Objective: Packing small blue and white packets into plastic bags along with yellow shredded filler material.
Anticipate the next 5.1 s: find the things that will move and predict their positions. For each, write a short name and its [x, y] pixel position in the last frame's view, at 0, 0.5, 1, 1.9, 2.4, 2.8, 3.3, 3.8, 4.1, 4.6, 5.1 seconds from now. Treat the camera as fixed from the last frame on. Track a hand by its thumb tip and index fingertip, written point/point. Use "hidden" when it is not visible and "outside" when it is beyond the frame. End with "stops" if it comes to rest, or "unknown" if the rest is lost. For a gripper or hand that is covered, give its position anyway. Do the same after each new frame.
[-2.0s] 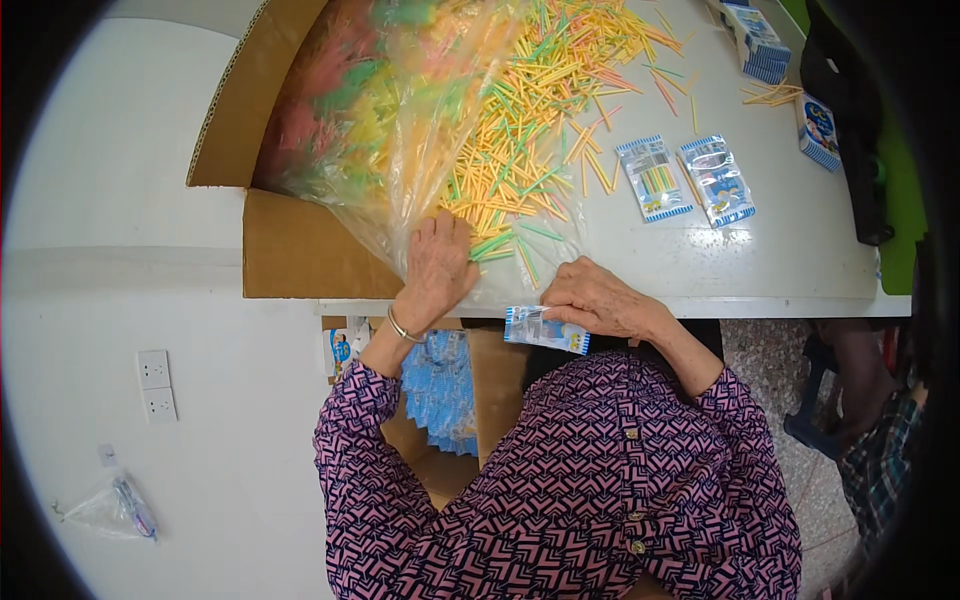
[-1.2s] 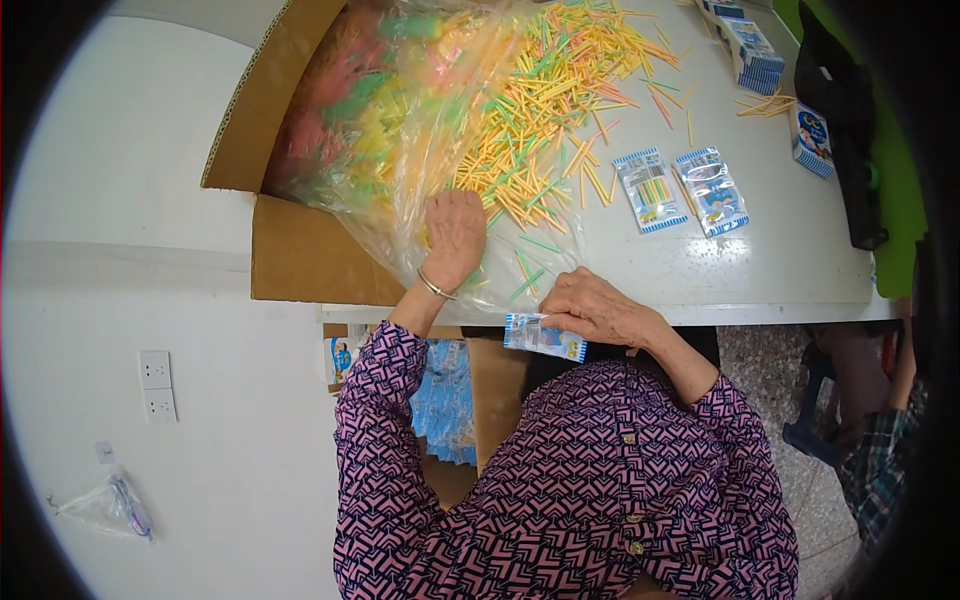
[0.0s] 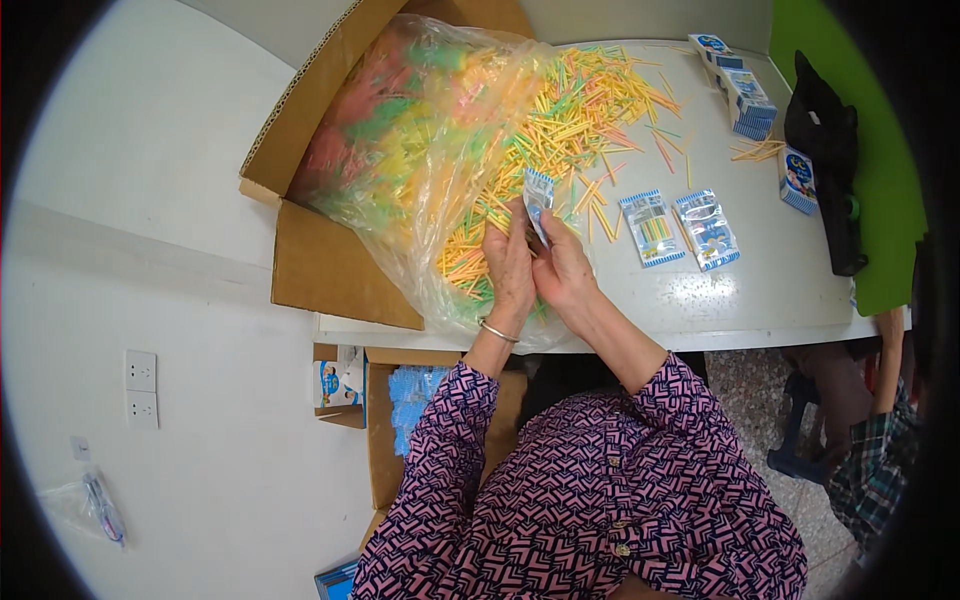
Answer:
blue and white packet: [537, 202] [559, 248] [573, 264] [578, 281] [578, 289] [581, 292] [583, 293] [579, 295] [589, 289] [563, 261] [593, 249]
bunch of colored sticks: [502, 219] [477, 198] [516, 222] [519, 245] [524, 243] [531, 242] [533, 244] [538, 243] [543, 242] [571, 272] [600, 258]
left hand: [517, 207]/[529, 205] [460, 171]/[486, 181] [513, 199]/[544, 212] [521, 225]/[550, 231] [521, 217]/[555, 223] [532, 214]/[552, 227] [533, 219]/[555, 229] [539, 216]/[573, 228] [562, 241]/[583, 236] [562, 254]/[550, 221] [533, 283]/[535, 260]
right hand: [544, 210]/[529, 207] [576, 237]/[574, 252] [587, 253]/[581, 268] [593, 268]/[584, 281] [593, 274]/[583, 283] [596, 280]/[588, 288] [598, 280]/[591, 289] [596, 283]/[585, 287] [599, 279]/[589, 280] [584, 260]/[574, 257] [604, 259]/[595, 258]

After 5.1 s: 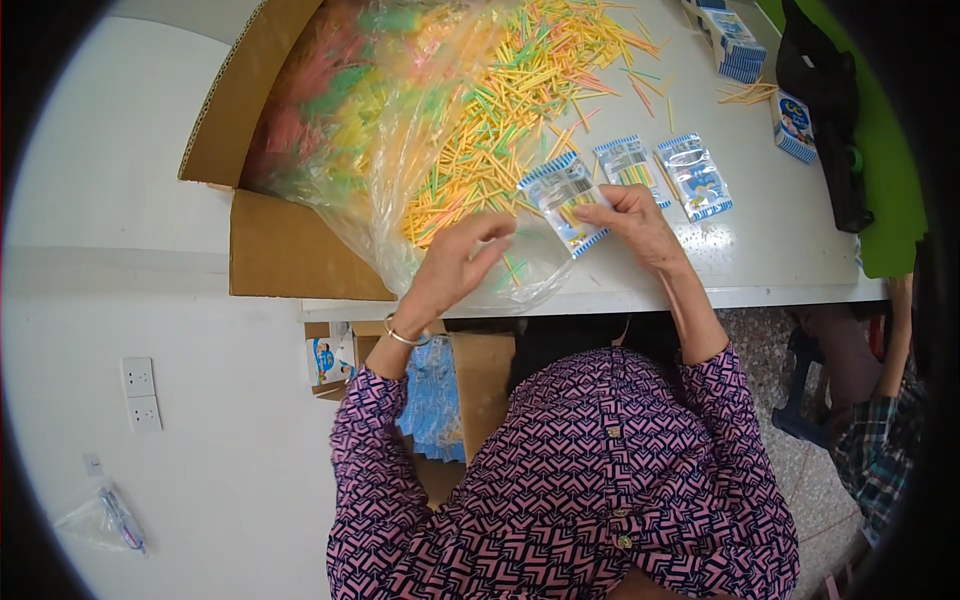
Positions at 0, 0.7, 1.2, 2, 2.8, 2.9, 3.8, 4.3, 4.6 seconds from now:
blue and white packet: [569, 202] [567, 205] [559, 224] [580, 226] [626, 173] stops
blue and white packet: [693, 177] [693, 177] [693, 177] [693, 177] [676, 162] [655, 166] [553, 250] [519, 294] [517, 297]
bunch of colored sticks: [574, 211] [574, 211] [565, 232] [584, 237] hidden hidden hidden hidden hidden
few green sticks: [507, 264] [511, 215] [514, 168] hidden hidden hidden hidden hidden hidden
left hand: [503, 242]/[504, 218] [497, 266]/[516, 247] [513, 169]/[502, 139] [576, 208]/[575, 199] [618, 169]/[598, 140] [630, 176]/[609, 153] [526, 225]/[530, 217] [472, 221]/[457, 205] [470, 204]/[457, 195]
right hand: [578, 212]/[570, 211] [582, 210]/[570, 211] [574, 230]/[562, 228] [592, 223]/[576, 220] [697, 173]/[704, 166] [664, 192]/[668, 175] [559, 238]/[561, 240] [531, 287]/[536, 278] [531, 291]/[531, 281]

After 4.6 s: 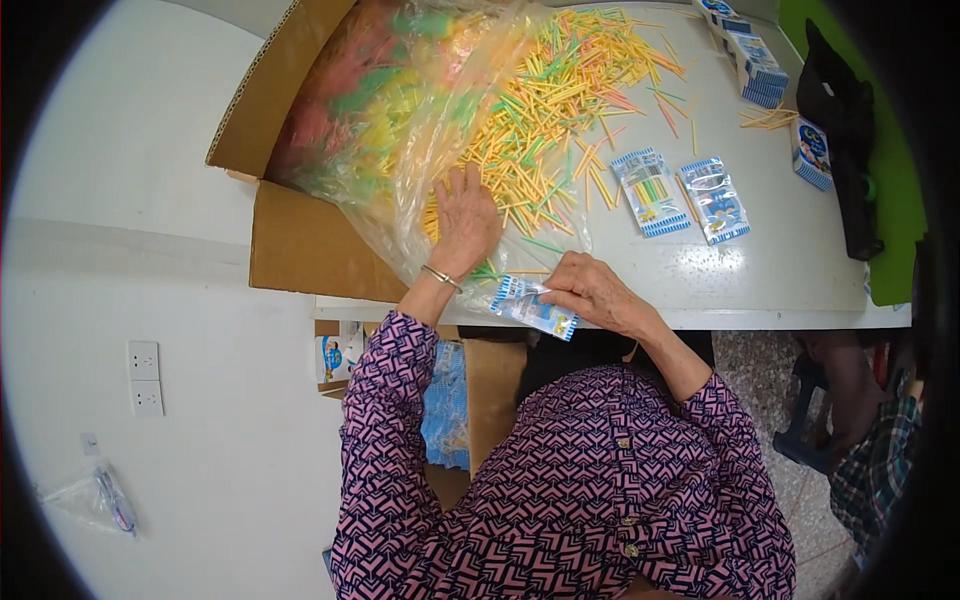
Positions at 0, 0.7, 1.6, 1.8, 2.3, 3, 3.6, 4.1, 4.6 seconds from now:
blue and white packet: [534, 307] [552, 237] [539, 164] [540, 164] [550, 178] [556, 230] [557, 228] [548, 224] [583, 217]
bunch of colored sticks: hidden [458, 175] [500, 193] [503, 194] [473, 184] [504, 177] [532, 197] [550, 233] [589, 225]
left hand: [492, 212]/[479, 202] [474, 178]/[475, 181] [512, 175]/[522, 170] [505, 177]/[517, 170] [473, 163]/[480, 160] [501, 149]/[523, 161] [510, 177]/[533, 172] [534, 200]/[534, 179] [582, 205]/[571, 175]
right hand: [549, 302]/[549, 292] [565, 242]/[559, 256] [541, 171]/[527, 171] [544, 170]/[530, 170] [565, 173]/[558, 182] [572, 229]/[564, 239] [571, 224]/[561, 225] [560, 214]/[548, 204] [585, 229]/[578, 225]

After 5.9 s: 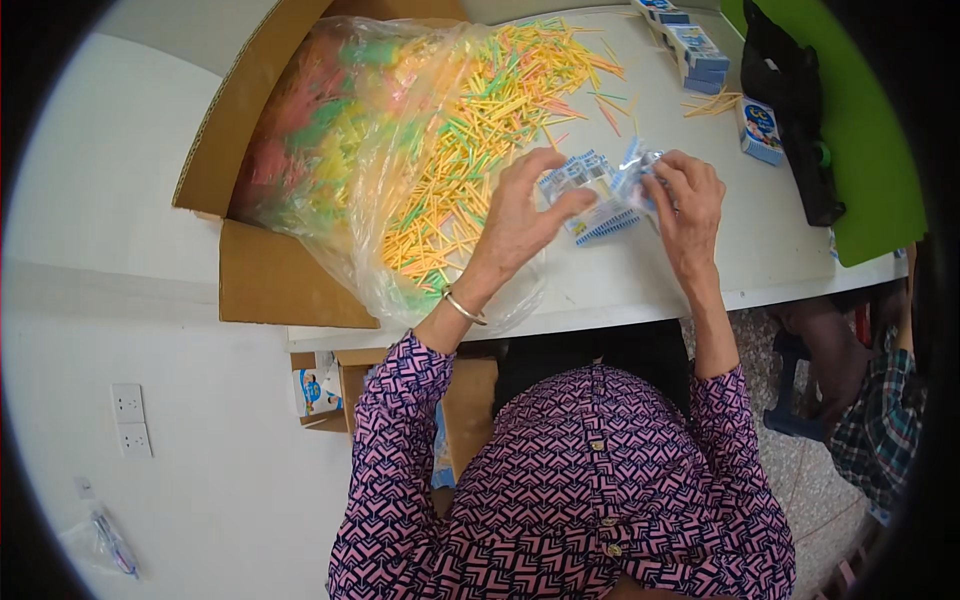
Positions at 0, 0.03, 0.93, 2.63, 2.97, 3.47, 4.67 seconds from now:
blue and white packet: [636, 177] [624, 179] [553, 241] [490, 374] [486, 371] [509, 219] [515, 211]
bunch of colored sticks: hidden hidden hidden hidden hidden [428, 203] [449, 208]
left hand: [576, 195]/[558, 168] [585, 197]/[566, 168] [519, 237]/[514, 220] [436, 293]/[420, 266] [423, 261]/[419, 249] [424, 196]/[433, 202] [442, 184]/[465, 193]
right hand: [658, 181]/[662, 168] [648, 187]/[651, 172] [565, 235]/[569, 218] [490, 369]/[500, 359] [488, 361]/[489, 354] [519, 228]/[505, 231] [530, 206]/[527, 220]

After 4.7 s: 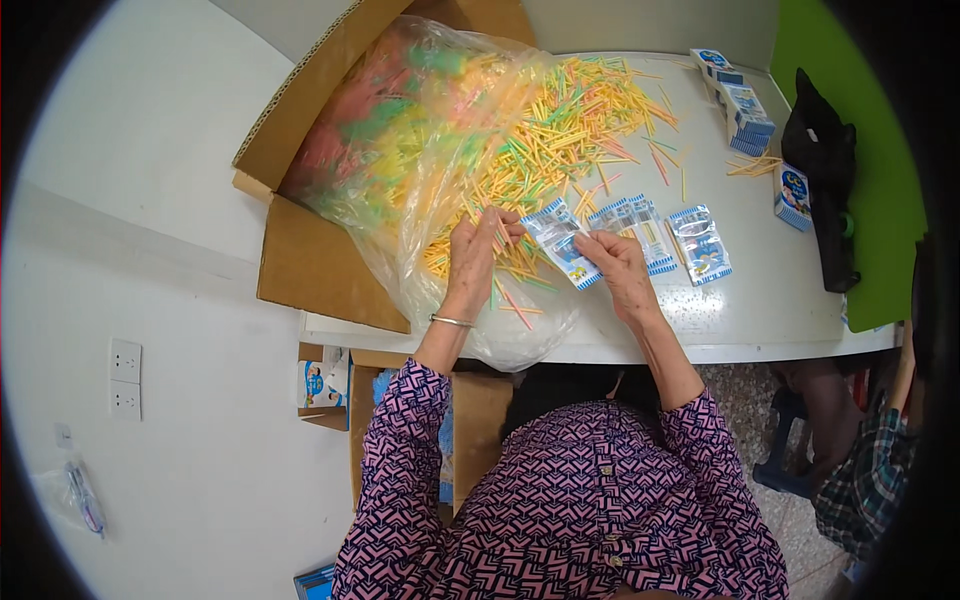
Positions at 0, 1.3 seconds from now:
blue and white packet: [562, 243] [560, 288]
bunch of colored sticks: [497, 229] [479, 221]
left hand: [495, 205]/[513, 218] [468, 192]/[495, 202]
right hand: [577, 240]/[571, 253] [575, 280]/[564, 288]

